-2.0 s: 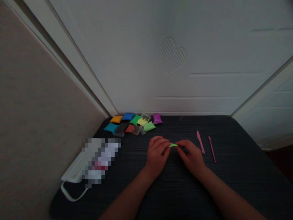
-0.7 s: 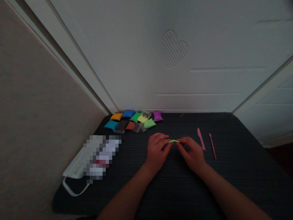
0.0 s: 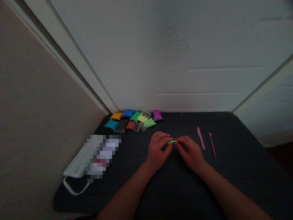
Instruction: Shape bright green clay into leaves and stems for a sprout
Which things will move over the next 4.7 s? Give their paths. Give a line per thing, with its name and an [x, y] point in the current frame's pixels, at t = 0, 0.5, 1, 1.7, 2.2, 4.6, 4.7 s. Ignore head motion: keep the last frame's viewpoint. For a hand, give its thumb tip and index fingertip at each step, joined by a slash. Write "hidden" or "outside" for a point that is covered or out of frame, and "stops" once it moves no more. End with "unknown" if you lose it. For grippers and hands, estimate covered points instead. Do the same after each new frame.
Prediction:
single green clay leaf: [172, 142] [172, 141] [172, 141] [172, 141] [172, 141] [180, 132] [179, 131]
right hand: [178, 145]/[175, 142] [178, 144]/[175, 142] [177, 145]/[175, 142] [177, 145]/[175, 142] [178, 145]/[175, 142] [184, 133]/[183, 133] [184, 133]/[183, 133]

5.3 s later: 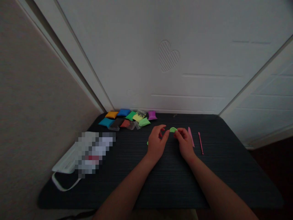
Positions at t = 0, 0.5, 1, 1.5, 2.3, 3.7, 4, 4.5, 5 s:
left hand: [168, 131]/[166, 127] [171, 136]/[173, 137] [168, 134]/[169, 139] [167, 135]/[168, 134] [168, 135]/[167, 133] [169, 136]/[171, 135] stops
right hand: [176, 131]/[175, 131] [173, 134]/[173, 134] [172, 135]/[171, 135] [170, 135]/[169, 136] [170, 136]/[170, 137] [170, 136]/[169, 138] [172, 136]/[171, 133] [171, 135]/[170, 135] [171, 136]/[170, 137]

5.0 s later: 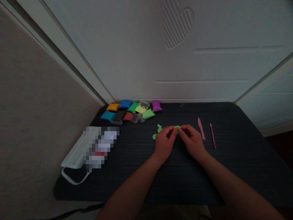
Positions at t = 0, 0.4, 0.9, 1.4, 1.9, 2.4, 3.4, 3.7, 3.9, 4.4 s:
right hand: [180, 131]/[178, 131] [180, 131]/[178, 132] [179, 132]/[177, 132] [179, 132]/[177, 132] [181, 131]/[179, 124] [180, 131]/[178, 127] [181, 129]/[179, 128] [181, 130]/[179, 126] [182, 129]/[179, 128] [180, 129]/[177, 128]

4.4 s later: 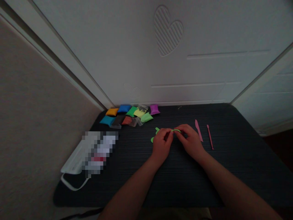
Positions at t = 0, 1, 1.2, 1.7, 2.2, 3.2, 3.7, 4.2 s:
left hand: [173, 133]/[174, 132] [173, 135]/[175, 128] [173, 134]/[175, 129] [173, 132]/[173, 129] [172, 133]/[171, 126] [174, 133]/[176, 132] [174, 134]/[175, 138] [174, 133]/[173, 141]

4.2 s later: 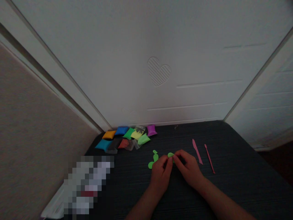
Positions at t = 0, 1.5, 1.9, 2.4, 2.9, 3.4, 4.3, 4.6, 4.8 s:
single green clay leaf: [171, 155] [170, 143] [172, 143] [177, 139] [176, 139] [170, 145] [165, 159] [168, 157] [168, 158]
joined pair of green clay leaves: [153, 162] [153, 162] [154, 164] [164, 152] [167, 143] stops
left hand: [172, 158]/[171, 167] [150, 155]/[151, 157] [154, 160]/[153, 160] [165, 150]/[164, 150] [167, 139]/[168, 140] [162, 145]/[165, 144] [166, 160]/[166, 161] [166, 158]/[167, 158] [167, 159]/[168, 158]
right hand: [175, 157]/[174, 160] [172, 142]/[171, 146] [175, 143]/[174, 146] [179, 140]/[177, 143] [179, 138]/[177, 142] [173, 145]/[173, 149] [169, 160]/[166, 160] stops

